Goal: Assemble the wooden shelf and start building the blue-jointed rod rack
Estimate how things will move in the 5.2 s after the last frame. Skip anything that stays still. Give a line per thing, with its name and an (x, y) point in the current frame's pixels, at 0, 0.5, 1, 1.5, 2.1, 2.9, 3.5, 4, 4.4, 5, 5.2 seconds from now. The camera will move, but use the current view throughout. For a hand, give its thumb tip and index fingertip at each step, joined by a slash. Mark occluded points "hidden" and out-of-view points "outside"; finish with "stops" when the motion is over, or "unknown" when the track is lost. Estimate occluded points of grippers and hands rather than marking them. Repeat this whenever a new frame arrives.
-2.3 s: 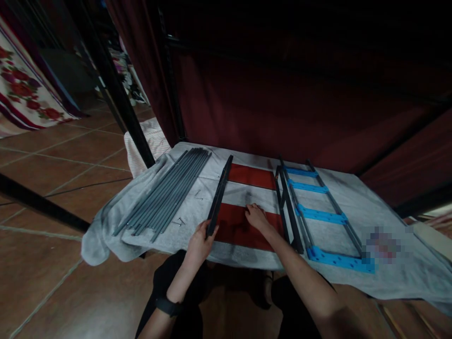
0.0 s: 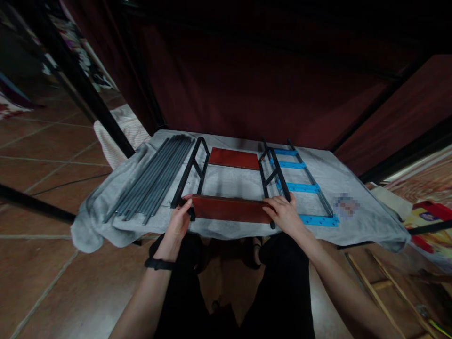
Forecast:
large red-brown wooden shelf board: (231, 209) (233, 212) (233, 212) (234, 213) (235, 212) (232, 211) (223, 213) (216, 214) (214, 214) (207, 218) (206, 219)
black metal side frame: (194, 173) (198, 175) (197, 175) (194, 179) (191, 178) (193, 175) (192, 174) (181, 179) (180, 180) (177, 182) (176, 183)
left hand: (191, 200)/(191, 197) (201, 206)/(195, 196) (199, 205)/(196, 196) (181, 208)/(185, 203) (178, 210)/(189, 197) (191, 210)/(196, 194) (192, 214)/(198, 196) (162, 210)/(172, 206) (165, 211)/(173, 210) (154, 202)/(159, 198) (161, 199)/(166, 198)
right hand: (265, 207)/(261, 204) (268, 208)/(267, 206) (267, 211)/(264, 203) (267, 211)/(263, 203) (269, 213)/(265, 204) (215, 208)/(207, 201) (195, 207)/(179, 198) stops

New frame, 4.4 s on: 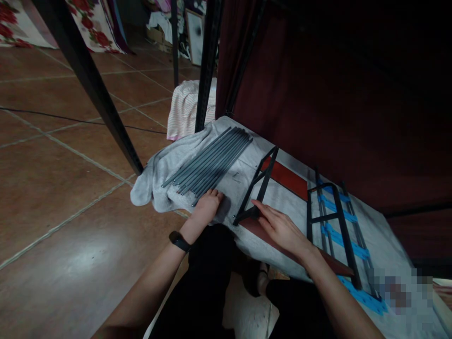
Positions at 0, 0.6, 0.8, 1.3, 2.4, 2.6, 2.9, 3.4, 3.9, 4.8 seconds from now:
large red-brown wooden shelf board: (291, 244) (282, 243) (281, 245) (290, 244) (302, 250) stops
black metal side frame: (259, 184) (254, 184) (253, 184) (262, 181) (267, 187) stops
small dark screw: hidden (229, 194) (241, 198) (252, 199) (257, 205) stops
left hand: (217, 201)/(222, 203) (228, 194)/(231, 192) (241, 197)/(241, 196) (254, 202)/(250, 199) (259, 208)/(254, 203) (259, 206)/(253, 203) (260, 210)/(255, 197) (260, 207)/(252, 199) (261, 206)/(252, 206) (263, 209)/(256, 202)
right hand: (262, 219)/(251, 201) (261, 219)/(252, 200) (261, 220)/(251, 200) (261, 216)/(259, 199) (260, 215)/(254, 212) stops

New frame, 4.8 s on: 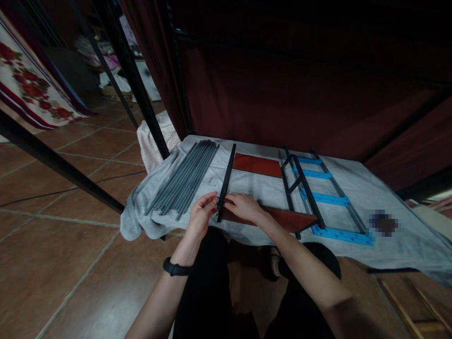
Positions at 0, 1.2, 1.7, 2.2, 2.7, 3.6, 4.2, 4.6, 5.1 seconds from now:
left hand: (219, 199)/(218, 196) (219, 198)/(218, 200) (215, 206)/(216, 205) (215, 216)/(218, 216) (215, 217)/(221, 214) (214, 216)/(218, 215) (220, 197)/(218, 201) stops
right hand: (226, 204)/(224, 204) (226, 204)/(224, 205) (226, 204)/(226, 207) (227, 204)/(225, 198) (228, 204)/(218, 191) (228, 205)/(216, 195) (231, 206)/(228, 204) stops

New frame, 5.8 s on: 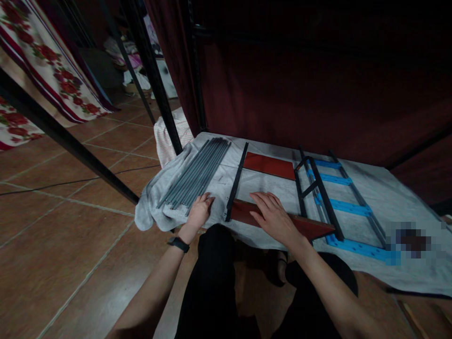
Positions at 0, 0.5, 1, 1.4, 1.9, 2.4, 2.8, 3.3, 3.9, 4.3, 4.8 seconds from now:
large red-brown wooden shelf board: (280, 222) (280, 222) (280, 222) (271, 217) (265, 214) (264, 214) (262, 214) stops
small dark screw: hidden (206, 200) (343, 262) (367, 238) (345, 227) (345, 227) (341, 225) stops
left hand: (207, 206)/(214, 202) (209, 197)/(205, 199) (349, 263)/(334, 259) (336, 231)/(340, 216) (328, 225)/(334, 217) (325, 226)/(333, 217) stops
right hand: (253, 212)/(248, 196) (301, 252)/(295, 238) (347, 269)/(338, 263) (381, 242)/(366, 238) (354, 227)/(344, 223) (353, 229)/(343, 225) (345, 226)/(337, 224) (349, 225)/(335, 228) (349, 226)/(338, 226) (347, 226)/(338, 231) (351, 225)/(337, 227)

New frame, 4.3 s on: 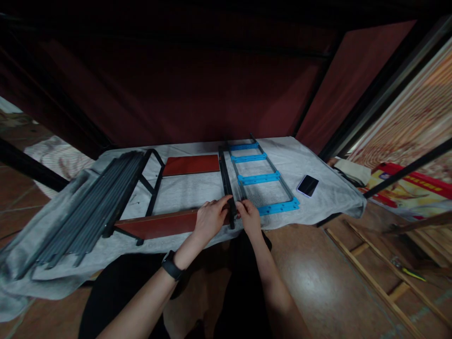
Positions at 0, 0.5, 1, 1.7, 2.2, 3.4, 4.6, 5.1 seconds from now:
black metal side frame: (227, 186) (226, 186) (227, 185) (227, 184) (227, 185) (227, 183) (231, 182) (232, 177)
left hand: (224, 210)/(230, 197) (224, 210)/(231, 197) (224, 210)/(231, 197) (224, 210)/(231, 197) (224, 210)/(231, 197) (225, 211)/(236, 197) (169, 249)/(178, 240) (134, 246)/(140, 240)
right hand: (237, 203)/(237, 210) (241, 201)/(237, 207) (237, 204)/(236, 207) (237, 205)/(235, 207) (236, 205)/(234, 209) (237, 222)/(235, 219) (239, 223)/(236, 222) (238, 223)/(239, 225)

